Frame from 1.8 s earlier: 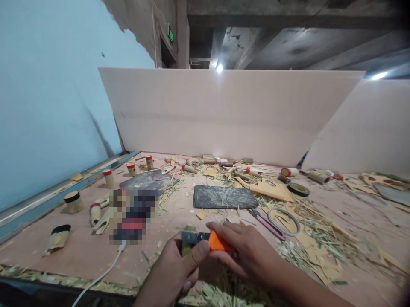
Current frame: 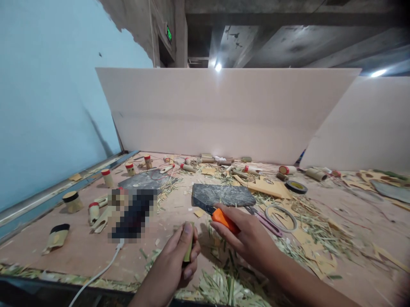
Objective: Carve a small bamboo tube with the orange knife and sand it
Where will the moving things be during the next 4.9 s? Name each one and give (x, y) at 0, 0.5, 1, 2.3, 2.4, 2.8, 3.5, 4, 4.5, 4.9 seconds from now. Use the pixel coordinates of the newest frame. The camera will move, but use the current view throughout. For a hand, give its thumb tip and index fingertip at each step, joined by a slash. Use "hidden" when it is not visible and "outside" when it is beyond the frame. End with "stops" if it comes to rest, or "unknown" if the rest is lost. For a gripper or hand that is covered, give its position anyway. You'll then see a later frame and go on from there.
small green bamboo tube: (189, 249) (188, 231) (188, 232) (194, 238) (190, 240) (186, 247) (186, 246) (183, 236) (186, 245) (187, 244)
orange utility knife: (224, 220) (214, 244) (227, 215) (227, 219) (223, 224) (214, 241) (216, 239) (223, 222) (216, 242) (220, 224)
left hand: (194, 221)/(199, 241) (206, 232)/(199, 245) (201, 226)/(198, 237) (208, 234)/(204, 243) (209, 235)/(203, 244) (212, 237)/(205, 247) (212, 238)/(204, 250) (202, 227)/(191, 248) (214, 241)/(208, 248) (196, 223)/(198, 246)
right hand: (215, 223)/(214, 209) (206, 256)/(201, 226) (218, 215)/(219, 210) (214, 224)/(222, 226) (211, 233)/(219, 231) (208, 250)/(202, 226) (210, 249)/(203, 222) (213, 225)/(211, 205) (209, 251)/(201, 225) (214, 227)/(211, 209)

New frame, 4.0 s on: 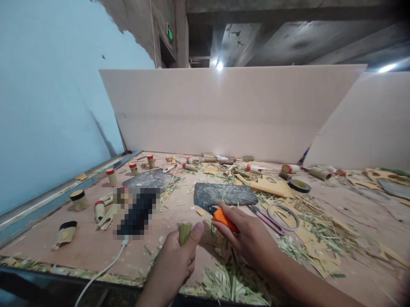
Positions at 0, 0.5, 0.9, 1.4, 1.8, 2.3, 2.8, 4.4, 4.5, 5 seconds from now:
small green bamboo tube: (185, 234) (188, 242) (189, 241) (189, 240) (189, 234) (189, 238) (190, 230) (190, 229) (190, 237) (189, 232)
orange utility knife: (224, 220) (218, 239) (222, 222) (224, 219) (220, 227) (219, 221) (217, 239) (215, 240) (222, 218) (223, 220)
left hand: (204, 224)/(193, 245) (216, 238)/(209, 245) (198, 220)/(200, 243) (193, 217)/(202, 234) (207, 231)/(203, 235) (207, 227)/(198, 244) (211, 234)/(202, 242) (213, 235)/(202, 241) (209, 230)/(199, 243) (207, 229)/(202, 232)
right hand: (215, 223)/(212, 204) (211, 248)/(203, 223) (215, 224)/(212, 208) (214, 220)/(221, 228) (211, 233)/(211, 228) (214, 227)/(211, 208) (210, 248)/(203, 228) (209, 243)/(204, 222) (214, 225)/(212, 205) (213, 225)/(212, 212)

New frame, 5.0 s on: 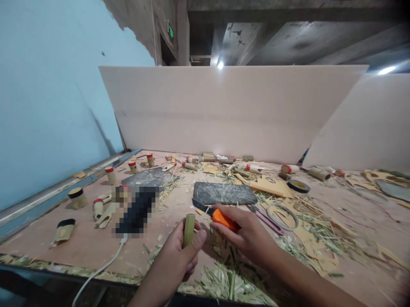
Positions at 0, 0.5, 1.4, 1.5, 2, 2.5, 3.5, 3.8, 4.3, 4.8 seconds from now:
small green bamboo tube: (189, 231) (189, 236) (189, 234) (190, 227) (190, 234) (189, 235) (188, 237) (189, 228) (198, 235) (202, 227)
orange utility knife: (223, 219) (217, 235) (219, 228) (217, 238) (224, 214) (224, 218) (218, 230) (216, 240) (226, 217) (230, 214)
left hand: (207, 228)/(201, 231) (212, 235)/(202, 236) (206, 228)/(202, 233) (211, 234)/(203, 234) (208, 228)/(200, 242) (187, 215)/(197, 232) (209, 232)/(201, 244) (212, 232)/(204, 250) (197, 225)/(202, 233) (205, 229)/(205, 221)
right hand: (213, 224)/(212, 212) (211, 244)/(204, 222) (211, 239)/(206, 216) (211, 249)/(203, 226) (216, 220)/(215, 202) (214, 220)/(214, 215) (211, 238)/(206, 215) (208, 248)/(202, 223) (214, 216)/(220, 225) (214, 218)/(216, 225)

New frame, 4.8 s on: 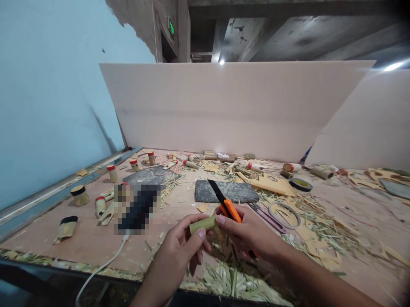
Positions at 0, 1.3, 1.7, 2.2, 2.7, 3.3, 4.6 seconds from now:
small green bamboo tube: (204, 225) (193, 223) (195, 223) (197, 226) (194, 229) (198, 226) (196, 221)
orange utility knife: (232, 211) (221, 230) (221, 239) (236, 203) (226, 223) (237, 202) (229, 217)
left hand: (207, 227)/(207, 218) (203, 230)/(203, 230) (202, 239)/(208, 232) (207, 231)/(205, 238) (200, 231)/(200, 226) (201, 237)/(200, 228) (196, 228)/(191, 222)
right hand: (216, 216)/(218, 223) (217, 242)/(207, 218) (215, 251)/(205, 223) (225, 204)/(224, 198) (217, 229)/(211, 212) (225, 204)/(224, 201) (221, 220)/(216, 207)

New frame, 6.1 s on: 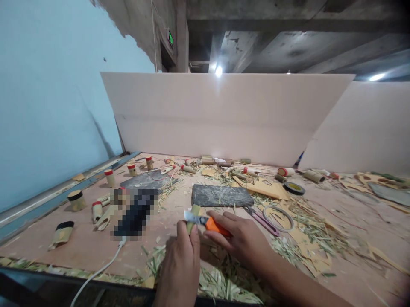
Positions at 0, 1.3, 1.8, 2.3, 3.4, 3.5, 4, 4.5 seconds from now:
small green bamboo tube: (192, 223) (192, 221) (193, 222) (191, 226) (201, 226) (202, 226) (201, 228) (195, 228)
orange utility knife: (217, 227) (225, 214) (228, 209) (220, 222) (261, 216) stops
left hand: (192, 231)/(189, 229) (187, 227)/(194, 235) (191, 237)/(194, 234) (191, 237)/(187, 226) (202, 232)/(198, 221) (202, 232)/(199, 221) (196, 227)/(196, 221) (199, 226)/(191, 213)
right hand: (211, 225)/(211, 212) (215, 215)/(221, 222) (218, 210)/(220, 216) (213, 223)/(212, 216) (217, 218)/(209, 216) (217, 217)/(209, 218) (213, 227)/(211, 228) (214, 221)/(213, 228)

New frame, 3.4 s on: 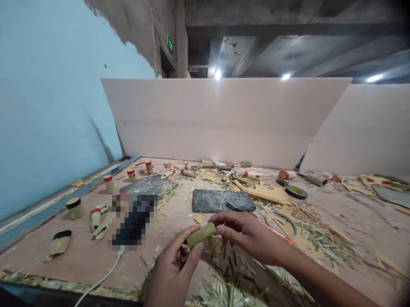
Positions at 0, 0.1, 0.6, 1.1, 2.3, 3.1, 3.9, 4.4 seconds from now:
small green bamboo tube: (201, 235) (202, 235) (202, 237) (195, 237) (190, 243) (189, 242) (189, 242) hidden
orange utility knife: (266, 226) (266, 226) (266, 226) (266, 226) (222, 243) (228, 223) (219, 249) (234, 214)
left hand: (202, 242)/(198, 229) (202, 242)/(199, 229) (195, 237)/(196, 229) (199, 236)/(191, 220) (208, 246)/(204, 238) (203, 237)/(199, 249) (207, 240)/(201, 236) unknown
right hand: (217, 226)/(209, 224) (218, 226)/(209, 226) (214, 237)/(211, 237) (215, 230)/(214, 236) (220, 251)/(212, 234) (224, 228)/(219, 214) (214, 260)/(207, 231) (228, 214)/(228, 217)

